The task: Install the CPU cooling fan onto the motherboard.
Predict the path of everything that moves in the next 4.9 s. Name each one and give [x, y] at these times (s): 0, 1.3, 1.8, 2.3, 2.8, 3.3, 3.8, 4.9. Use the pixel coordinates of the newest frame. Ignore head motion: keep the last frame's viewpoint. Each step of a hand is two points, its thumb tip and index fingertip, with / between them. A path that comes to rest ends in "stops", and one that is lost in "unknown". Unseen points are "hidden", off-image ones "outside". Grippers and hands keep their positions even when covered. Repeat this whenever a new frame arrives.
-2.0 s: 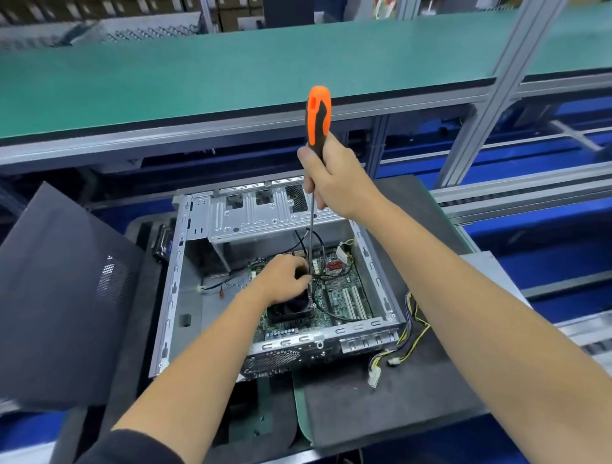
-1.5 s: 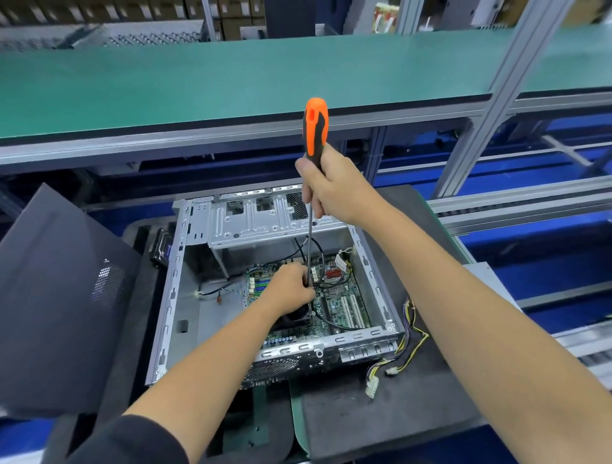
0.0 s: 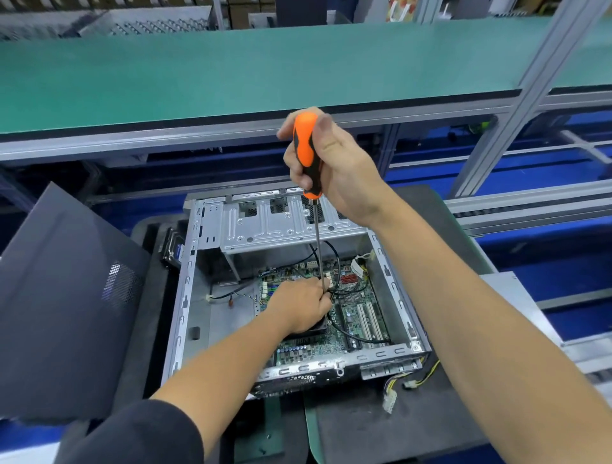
orange and black screwdriver: [312, 184] [327, 186] [338, 184] [327, 190] [334, 196] [338, 188] [324, 191] [361, 211]
right hand: [315, 113]/[282, 142] [298, 111]/[317, 125] [321, 129]/[319, 148] [314, 115]/[326, 143] [319, 117]/[319, 142] [313, 137]/[327, 137] [294, 146]/[305, 148] [343, 127]/[386, 161]

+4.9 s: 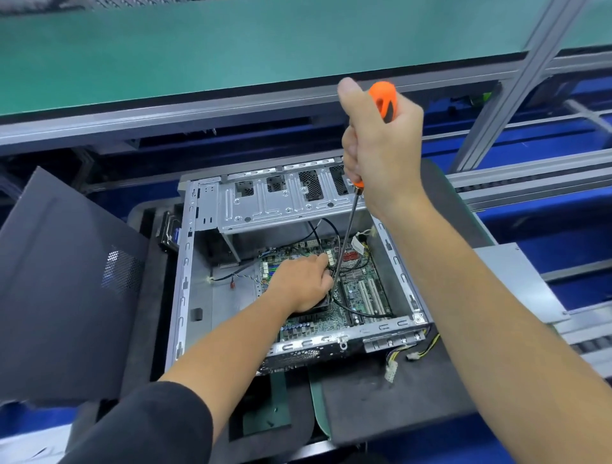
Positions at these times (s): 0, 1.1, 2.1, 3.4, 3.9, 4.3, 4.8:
orange and black screwdriver: [361, 180] [374, 177] [349, 190] [335, 193] [350, 202] [326, 194] [320, 200]
right hand: [340, 88]/[387, 124] [356, 83]/[396, 125] [347, 88]/[330, 146] [322, 92]/[316, 136] [331, 130]/[327, 150] [293, 134]/[306, 143] [278, 121]/[308, 152]

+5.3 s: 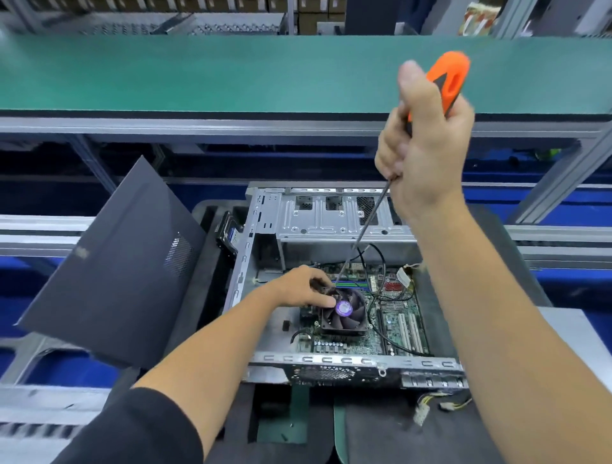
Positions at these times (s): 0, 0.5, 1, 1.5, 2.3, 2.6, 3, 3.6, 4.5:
orange and black screwdriver: [402, 161] [337, 194] [336, 193] [340, 195] [322, 184] [308, 193] [327, 193] [316, 196] [275, 193]
left hand: [333, 300]/[331, 290] [300, 295]/[318, 296] [305, 301]/[315, 294] [308, 297]/[315, 298] [307, 296]/[309, 299] [306, 296]/[309, 301] [304, 295]/[309, 298] [299, 295]/[306, 301] [312, 295]/[315, 296]
right hand: [398, 70]/[423, 121] [317, 129]/[349, 163] [314, 127]/[347, 160] [320, 126]/[352, 159] [308, 129]/[293, 117] [292, 141]/[277, 150] [296, 133]/[329, 152] [286, 153]/[320, 149] [270, 182]/[277, 177]

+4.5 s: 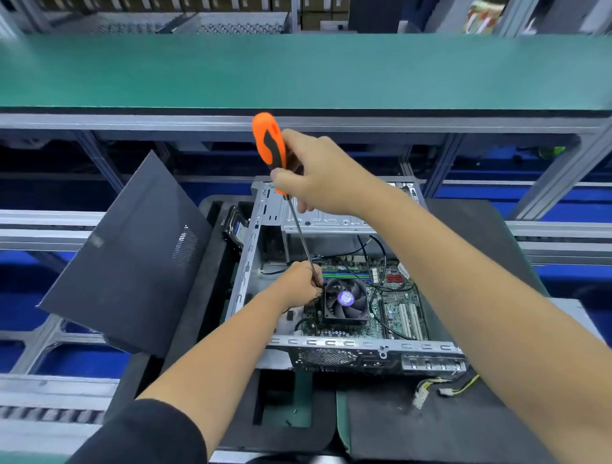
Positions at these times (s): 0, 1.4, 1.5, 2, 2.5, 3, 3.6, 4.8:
orange and black screwdriver: [281, 182] [324, 192] [325, 187] [321, 200] [321, 210] [315, 211] [341, 159] [484, 206]
left hand: [315, 284]/[318, 286] [320, 307]/[314, 306] [320, 305]/[317, 307] [317, 307]/[317, 309] [316, 313]/[315, 311] [313, 311]/[311, 312] [311, 306]/[310, 311] [492, 245]/[477, 247]
right hand: [276, 171]/[283, 166] [316, 178]/[326, 174] [318, 174]/[329, 169] [316, 187]/[297, 134] [282, 161]/[323, 159] [281, 173]/[303, 171] [324, 160]/[334, 169] [481, 183]/[474, 200]

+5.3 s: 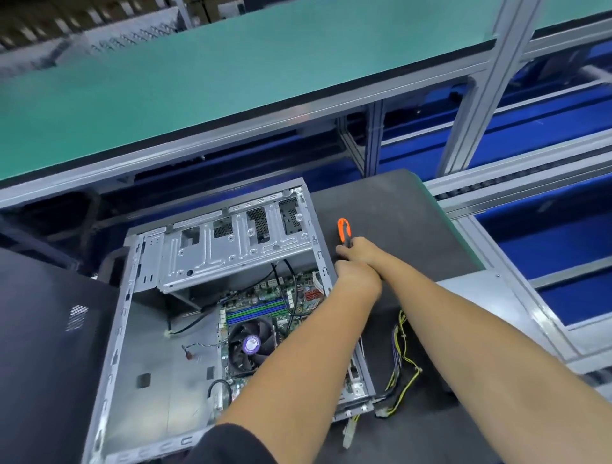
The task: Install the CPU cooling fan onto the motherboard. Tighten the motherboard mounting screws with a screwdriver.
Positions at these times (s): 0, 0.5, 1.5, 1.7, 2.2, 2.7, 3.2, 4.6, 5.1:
thin fan power cable with brown connector: [198, 345] [198, 345] [212, 339] [215, 331] [220, 336] [224, 334] stops
left hand: [364, 274]/[364, 267] [392, 256]/[384, 270] [189, 348]/[191, 334] [208, 335]/[206, 333] [218, 342]/[211, 341] [217, 341]/[216, 338] [212, 339]/[214, 337] [221, 347]/[216, 339] [218, 350]/[221, 335]
right hand: [338, 248]/[350, 255] [353, 185]/[352, 198] [226, 320]/[239, 324] [223, 325]/[239, 326] [229, 343]/[238, 330] [230, 346]/[239, 330] [231, 344]/[244, 329] [231, 347]/[244, 325] [227, 341]/[244, 333]

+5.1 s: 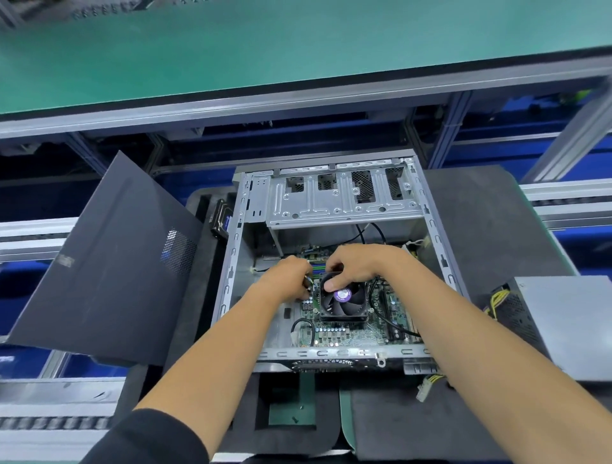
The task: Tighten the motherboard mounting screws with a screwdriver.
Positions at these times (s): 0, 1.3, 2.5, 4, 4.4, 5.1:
black case cable: [330, 246] [337, 243] [338, 241] [319, 239] stops
left hand: [302, 293]/[305, 281] [299, 254]/[304, 259] [303, 255]/[309, 254] [276, 396]/[292, 396] [284, 401]/[293, 393] [301, 405]/[301, 397]
right hand: [322, 284]/[333, 282] [388, 251]/[385, 245] [399, 245]/[393, 242] [291, 425]/[301, 430] [312, 413]/[312, 415] [298, 402]/[301, 411]

